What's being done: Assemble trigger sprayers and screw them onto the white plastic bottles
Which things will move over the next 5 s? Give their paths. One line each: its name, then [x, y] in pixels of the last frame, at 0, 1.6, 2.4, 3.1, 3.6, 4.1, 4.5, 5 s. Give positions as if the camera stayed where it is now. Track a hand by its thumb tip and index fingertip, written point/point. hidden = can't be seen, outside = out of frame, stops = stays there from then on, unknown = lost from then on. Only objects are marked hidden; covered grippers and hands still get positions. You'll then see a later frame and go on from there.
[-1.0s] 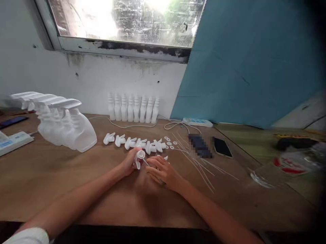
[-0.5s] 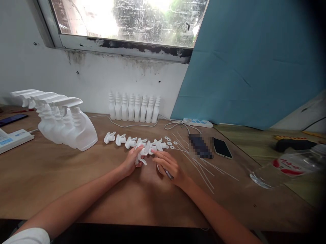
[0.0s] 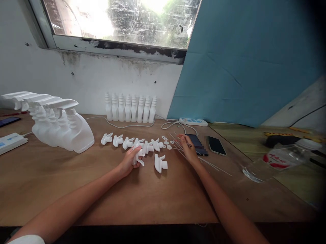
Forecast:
slim pen-like metal tool: [187, 143] [220, 163] hidden hidden hidden hidden hidden hidden
bunch of thin dip tubes: [201, 160] [201, 160] [190, 160] [188, 162] [191, 157] [193, 159] [197, 133] [202, 140]
right hand: [182, 137]/[178, 136] [206, 161]/[214, 159] [194, 145]/[192, 146] [191, 152]/[198, 160] [183, 152]/[188, 151] [184, 151]/[185, 151] [193, 127]/[192, 131] [195, 131]/[195, 137]

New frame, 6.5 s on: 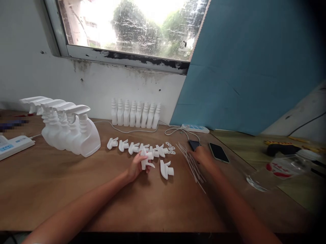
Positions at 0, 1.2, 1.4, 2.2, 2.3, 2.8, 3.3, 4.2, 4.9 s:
white trigger sprayer head: [146, 159] [156, 176] stops
white plastic bottle: [90, 140] [90, 140] [94, 138] [133, 145] [134, 146] [139, 158] [141, 114] [150, 120] [151, 121]
white trigger sprayer head: [80, 110] [80, 110] [80, 110] [167, 167] [169, 167] [172, 154] [205, 143] [189, 146] [190, 145]
thin white dip tube: hidden hidden hidden hidden hidden hidden [205, 115] [182, 120] [185, 124]
left hand: [148, 156]/[147, 155] [91, 135]/[79, 129] [93, 135]/[83, 130] [137, 157]/[145, 154] [138, 157]/[145, 152] [132, 157]/[132, 150] [136, 118]/[134, 118] [145, 125]/[143, 122] [151, 137]/[152, 135]
right hand: [188, 151]/[193, 157] [182, 147]/[181, 150] [182, 148]/[180, 151] [164, 160]/[163, 166] [164, 159]/[166, 165] [174, 156]/[169, 153] [201, 138]/[206, 140] [187, 142]/[189, 144] [188, 141]/[190, 143]

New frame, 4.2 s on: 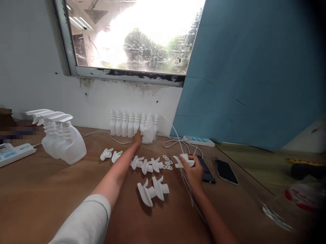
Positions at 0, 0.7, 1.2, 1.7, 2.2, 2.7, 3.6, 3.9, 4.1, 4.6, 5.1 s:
white trigger sprayer head: [185, 161] [186, 160] [182, 164] [181, 163] [156, 166] [144, 170] [137, 168] [125, 167] [124, 168] [121, 169] [127, 177]
thin white dip tube: [176, 132] [180, 136] [171, 137] [171, 135] [164, 130] [159, 133] [178, 160] [236, 150] [191, 174] hidden hidden
left hand: [142, 136]/[141, 133] [142, 149]/[143, 147] [126, 161]/[129, 161] [127, 163]/[130, 162] [142, 176]/[142, 172] [140, 170]/[137, 169] [142, 168]/[139, 166] [131, 164]/[127, 163] [127, 165]/[125, 163] [123, 163]/[124, 164] [135, 170]/[132, 169]
right hand: [181, 157]/[185, 159] [182, 155]/[186, 158] [178, 158]/[182, 160] [178, 159]/[182, 160] [162, 163]/[159, 162] [149, 171]/[146, 164] [156, 167]/[154, 169] [210, 154]/[205, 158] [190, 165]/[191, 170] [184, 159]/[184, 157] [145, 180]/[143, 180]

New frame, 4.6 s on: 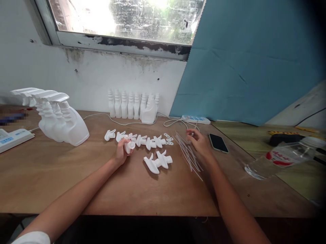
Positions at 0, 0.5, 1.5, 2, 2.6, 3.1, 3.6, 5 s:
slim pen-like metal tool: hidden [163, 157] [161, 162] [158, 176] [181, 143] [178, 147] [163, 168] [180, 143]
white trigger sprayer head: [129, 146] [136, 153] [139, 158] [138, 157] [136, 149] [138, 163] stops
white plastic bottle: [77, 129] [77, 129] [77, 129] [77, 129] [77, 129] [77, 129] [77, 129] [135, 144]
white trigger sprayer head: [59, 98] [59, 98] [59, 98] [59, 98] [59, 98] [59, 98] [59, 98] [167, 146]
left hand: [129, 141]/[130, 142] [143, 146]/[139, 146] [145, 153]/[142, 152] [145, 150]/[142, 151] [141, 143]/[138, 143] [141, 157]/[140, 155] [92, 125]/[85, 123] [130, 147]/[136, 137]
right hand: [187, 134]/[186, 133] [155, 153]/[152, 153] [153, 158]/[156, 165] [147, 169]/[140, 168] [175, 138]/[170, 139] [171, 142]/[168, 143] [153, 168]/[148, 162] [173, 152]/[168, 146]

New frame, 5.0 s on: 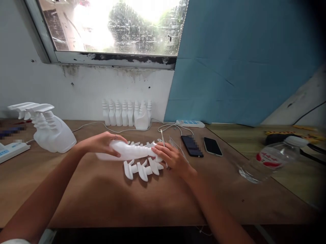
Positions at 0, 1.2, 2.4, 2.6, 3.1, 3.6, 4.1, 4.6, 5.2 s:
slim pen-like metal tool: [165, 148] [176, 151] [196, 142] [176, 141] [144, 165] [141, 176] [139, 179] [158, 157] [182, 141]
white plastic bottle: [122, 151] [129, 119] stops
white trigger sprayer head: [159, 152] [169, 144] [117, 154] [118, 156] [123, 162] [121, 161] [122, 158] [116, 150] [115, 162]
thin white dip tube: hidden [158, 111] [187, 146] hidden hidden hidden hidden hidden hidden
left hand: [117, 154]/[125, 144] [140, 139]/[139, 131] [119, 144]/[118, 151] [119, 148]/[121, 152] [126, 156]/[126, 157] [123, 155]/[122, 156] [122, 150]/[123, 154] [122, 144]/[119, 146] [121, 151]/[114, 159]
right hand: [159, 157]/[153, 152] [165, 146]/[169, 139] [186, 135]/[188, 141] [180, 129]/[165, 134] [134, 166]/[133, 168] [134, 175]/[125, 176] [133, 172]/[124, 170] [151, 151]/[146, 150] [176, 135]/[174, 137]

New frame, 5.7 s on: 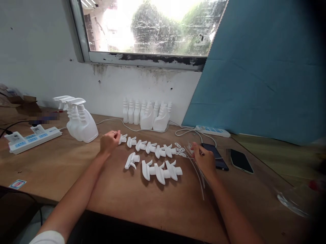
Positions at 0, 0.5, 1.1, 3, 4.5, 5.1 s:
slim pen-like metal tool: [200, 152] [197, 153] [205, 150] [204, 154] [169, 174] [167, 170]
white plastic bottle: [89, 128] [87, 126] [116, 123] [136, 116] stops
white trigger sprayer head: [77, 102] [78, 102] [142, 111] [202, 147] [159, 165] [158, 164]
thin white dip tube: hidden hidden hidden [185, 129] [182, 146] [190, 158]
left hand: [119, 133]/[118, 138] [92, 133]/[78, 132] [114, 131]/[111, 127] [131, 123]/[129, 120] [156, 161]/[157, 166] [157, 161]/[159, 161]
right hand: [193, 143]/[190, 150] [190, 144]/[188, 152] [197, 140]/[190, 145] [194, 148]/[198, 145] [168, 174]/[166, 168] [171, 166]/[164, 161]

